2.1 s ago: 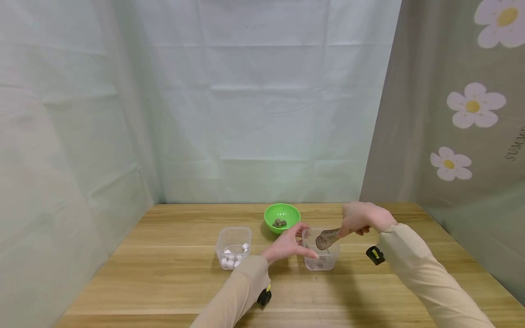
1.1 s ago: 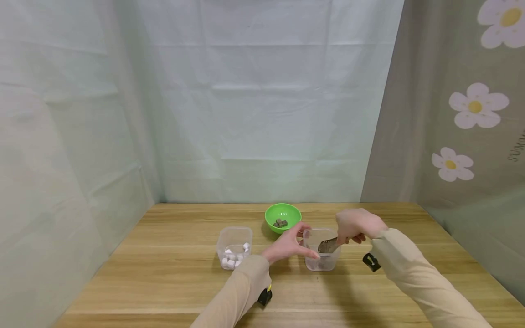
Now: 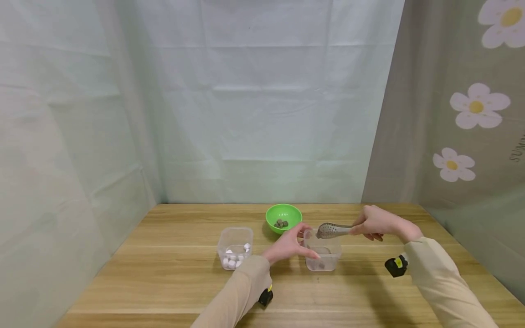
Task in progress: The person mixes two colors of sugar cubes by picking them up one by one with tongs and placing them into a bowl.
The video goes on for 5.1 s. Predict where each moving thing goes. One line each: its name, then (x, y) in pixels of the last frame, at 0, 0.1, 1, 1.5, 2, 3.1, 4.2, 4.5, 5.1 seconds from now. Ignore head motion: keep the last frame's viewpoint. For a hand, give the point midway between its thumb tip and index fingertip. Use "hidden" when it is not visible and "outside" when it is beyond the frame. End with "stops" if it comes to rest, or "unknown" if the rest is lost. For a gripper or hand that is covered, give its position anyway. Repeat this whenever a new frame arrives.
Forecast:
metal tongs: (339, 230) (339, 225) (320, 209) (314, 209) (316, 206) (333, 232) (325, 242) stops
brown sugar cube: (318, 236) (318, 230) (300, 212) (296, 213) hidden hidden hidden hidden hidden
right hand: (345, 237) (349, 234) (318, 216) (312, 215) (314, 213) (334, 237) (328, 246) stops

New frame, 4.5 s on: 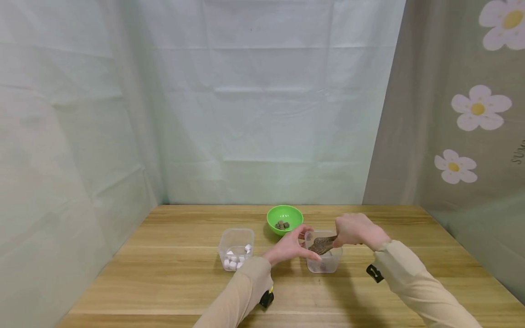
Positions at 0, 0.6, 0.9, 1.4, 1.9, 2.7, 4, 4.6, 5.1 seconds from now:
metal tongs: (327, 243) (327, 242) (325, 241) (326, 242) (327, 245) (330, 245) (339, 235) (342, 219) (326, 208)
brown sugar cube: hidden hidden hidden hidden hidden hidden (318, 241) (320, 223) (305, 214)
right hand: (332, 245) (329, 244) (329, 244) (327, 242) (329, 246) (330, 248) (345, 241) (345, 225) (325, 215)

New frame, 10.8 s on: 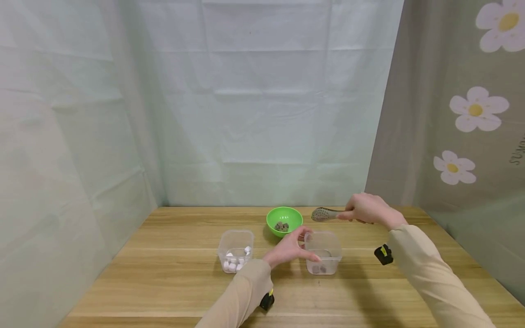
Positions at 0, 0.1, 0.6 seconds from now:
metal tongs: (332, 214) (328, 212) (313, 210)
brown sugar cube: (313, 218) (310, 216) (296, 214)
right hand: (336, 222) (331, 220) (315, 216)

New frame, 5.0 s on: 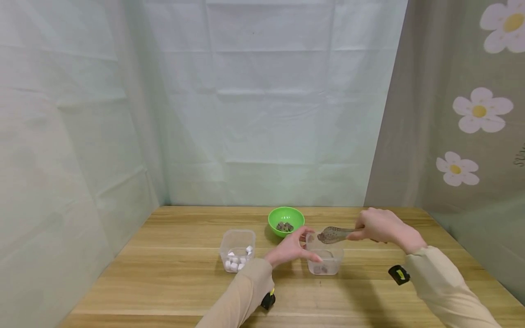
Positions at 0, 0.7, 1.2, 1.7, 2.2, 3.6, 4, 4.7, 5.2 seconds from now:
metal tongs: (340, 234) (337, 216) (322, 208) (315, 210) (318, 205) (333, 245) (334, 250) (334, 239) (340, 237)
brown sugar cube: (319, 238) (316, 219) (302, 211) (297, 214) hidden hidden hidden hidden hidden
right hand: (350, 239) (342, 226) (327, 213) (317, 215) (323, 212) (336, 245) (337, 249) (340, 244) (346, 243)

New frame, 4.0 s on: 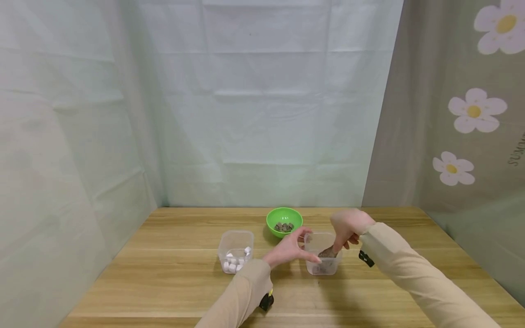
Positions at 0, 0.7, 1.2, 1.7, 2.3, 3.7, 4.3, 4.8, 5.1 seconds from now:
metal tongs: (331, 251) (332, 239) (337, 237) (336, 218) (314, 212) (332, 216) (339, 232) (335, 244) (332, 248)
brown sugar cube: hidden (315, 251) (316, 246) (313, 224) (293, 217) hidden hidden hidden hidden
right hand: (335, 249) (337, 244) (343, 243) (341, 227) (317, 220) (334, 225) (346, 236) (341, 249) (338, 253)

